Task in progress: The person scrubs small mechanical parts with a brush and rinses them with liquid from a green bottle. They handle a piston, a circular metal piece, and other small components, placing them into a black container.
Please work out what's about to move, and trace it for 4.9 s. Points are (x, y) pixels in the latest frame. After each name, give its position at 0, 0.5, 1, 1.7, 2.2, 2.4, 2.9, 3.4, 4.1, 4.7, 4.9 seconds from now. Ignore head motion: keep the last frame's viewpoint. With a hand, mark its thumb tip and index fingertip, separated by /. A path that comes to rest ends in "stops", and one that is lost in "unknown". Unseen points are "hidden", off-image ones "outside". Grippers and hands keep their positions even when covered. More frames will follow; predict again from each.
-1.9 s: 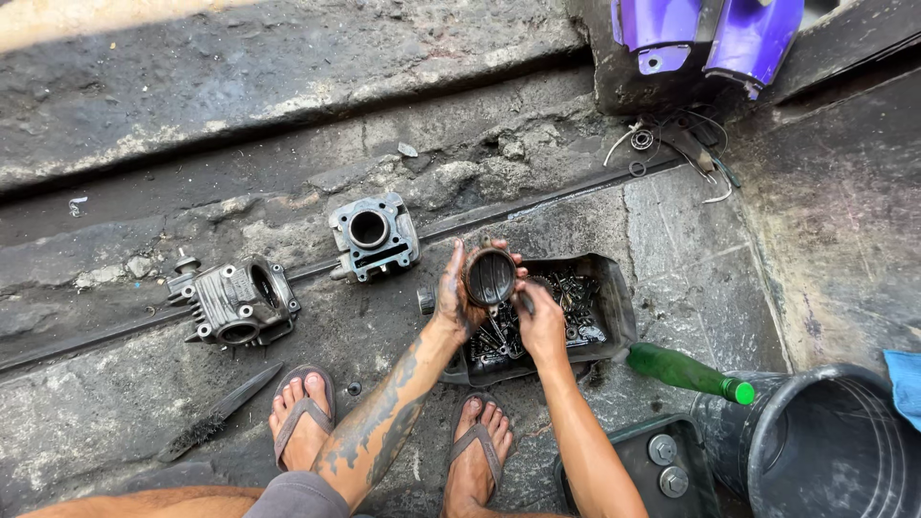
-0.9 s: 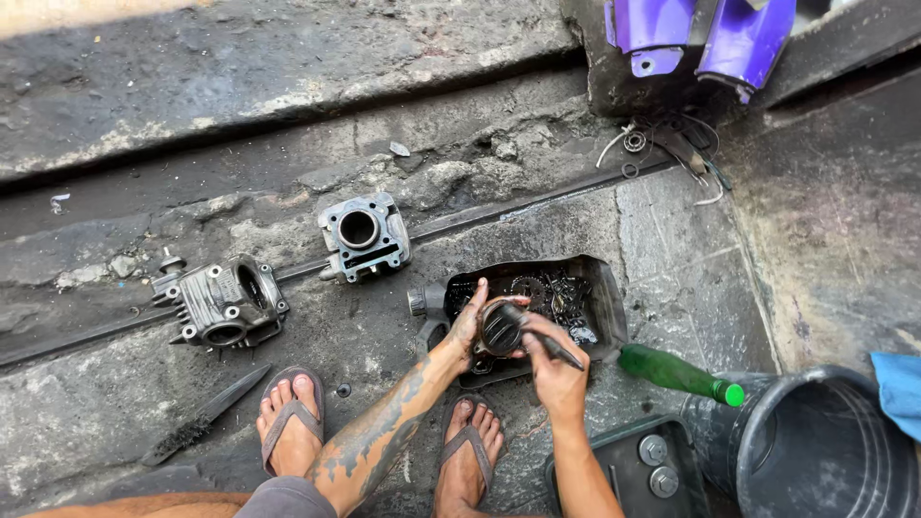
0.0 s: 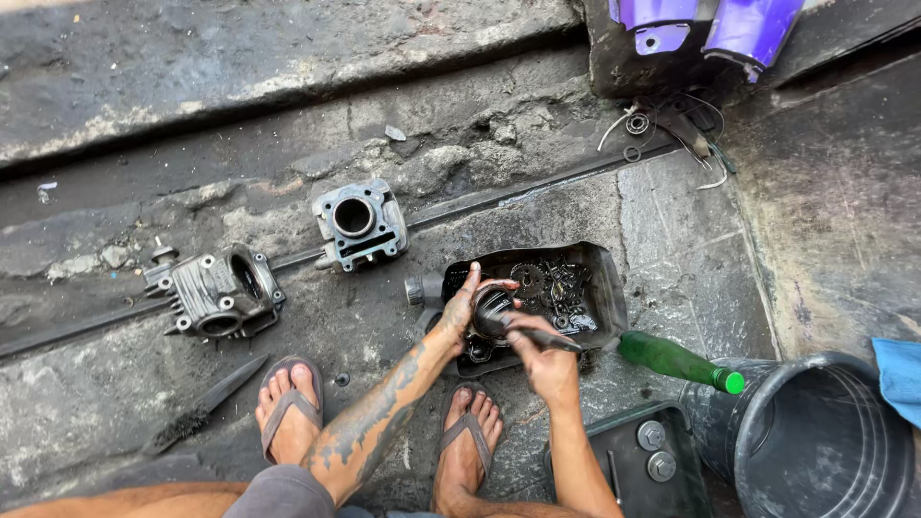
dark-handled paintbrush: (537, 334) (542, 331) (552, 333) (541, 331) (546, 332) (545, 336) (543, 336) (535, 330) (563, 314) (557, 322) (544, 340)
left hand: (474, 263)/(518, 285) (487, 272)/(515, 288) (493, 272)/(516, 284) (498, 271)/(517, 285) (501, 270)/(517, 280) (498, 272)/(518, 286) (484, 259)/(517, 276) (477, 260)/(520, 281) (487, 276)/(517, 281) (486, 285)/(517, 277) (477, 278)/(519, 276)
right hand: (507, 334)/(506, 324) (513, 331)/(511, 320) (515, 331)/(514, 321) (524, 330)/(521, 322) (526, 331)/(525, 323) (513, 337)/(512, 328) (517, 334)/(517, 326) (502, 333)/(499, 323) (548, 313)/(552, 303) (537, 321)/(541, 314) (522, 332)/(527, 324)

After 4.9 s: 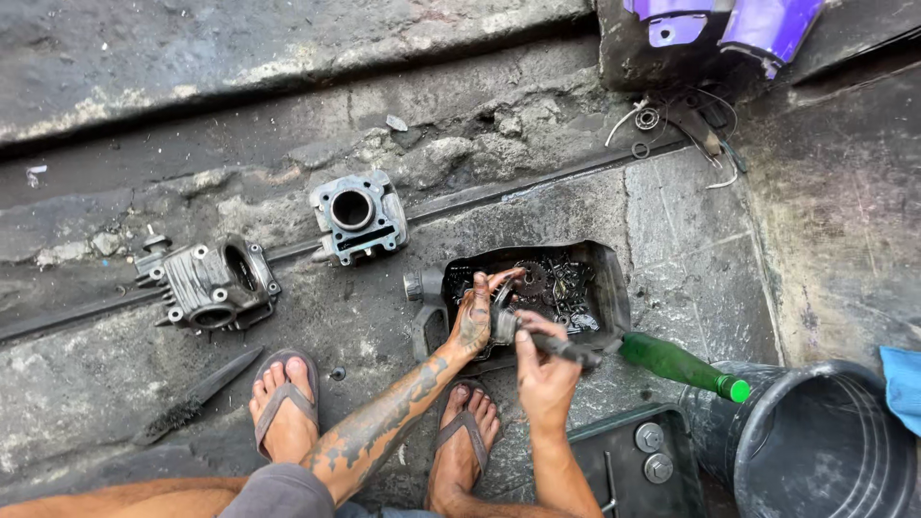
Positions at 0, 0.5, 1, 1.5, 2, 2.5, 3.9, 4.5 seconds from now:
round finned metal cover: (501, 299) (499, 312) (501, 313) (493, 300) (504, 311) (503, 308) (496, 308) (478, 267)
dark-handled paintbrush: (544, 340) (559, 320) (558, 329) (533, 360) (567, 319) (533, 340) (533, 347) (510, 332)
left hand: (477, 275)/(521, 273) (495, 302)/(498, 252) (496, 307)/(504, 256) (453, 268)/(500, 262) (492, 272)/(521, 283) (467, 262)/(522, 279) (466, 265)/(513, 273) (437, 227)/(488, 222)
right hand: (521, 331)/(527, 323) (543, 317)/(546, 310) (544, 317)/(550, 309) (516, 351)/(523, 345) (545, 311)/(548, 304) (513, 335)/(515, 324) (508, 339)/(510, 332) (592, 381)/(605, 372)

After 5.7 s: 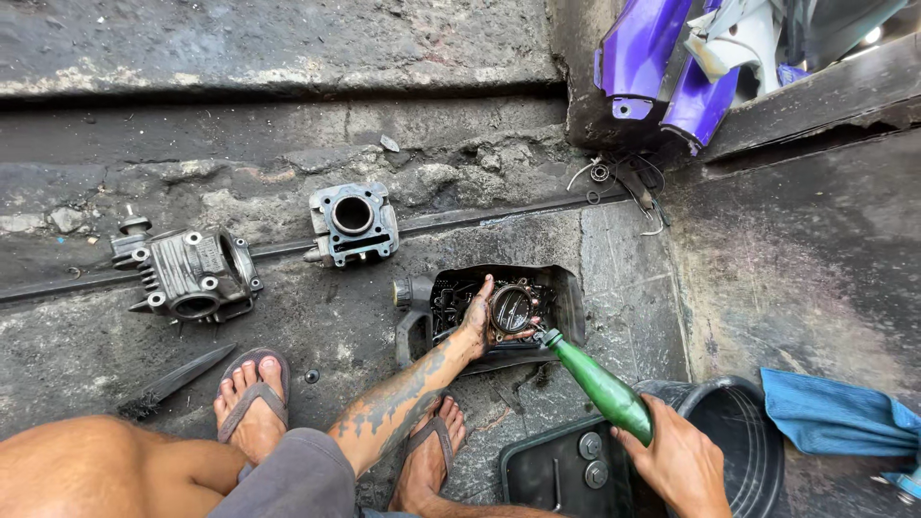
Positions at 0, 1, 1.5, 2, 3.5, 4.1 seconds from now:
green plastic bottle: (604, 390) (611, 386) (642, 372) (635, 369) (646, 371) (628, 382)
left hand: (488, 268)/(534, 283) (511, 267)/(542, 277) (521, 274)/(521, 290) (520, 273)/(523, 283) (513, 269)/(520, 282) (502, 269)/(544, 278)
right hand: (616, 430)/(643, 398) (627, 426)/(650, 394) (659, 413)/(684, 386) (652, 414)/(677, 381) (665, 416)/(690, 386) (652, 428)/(674, 389)

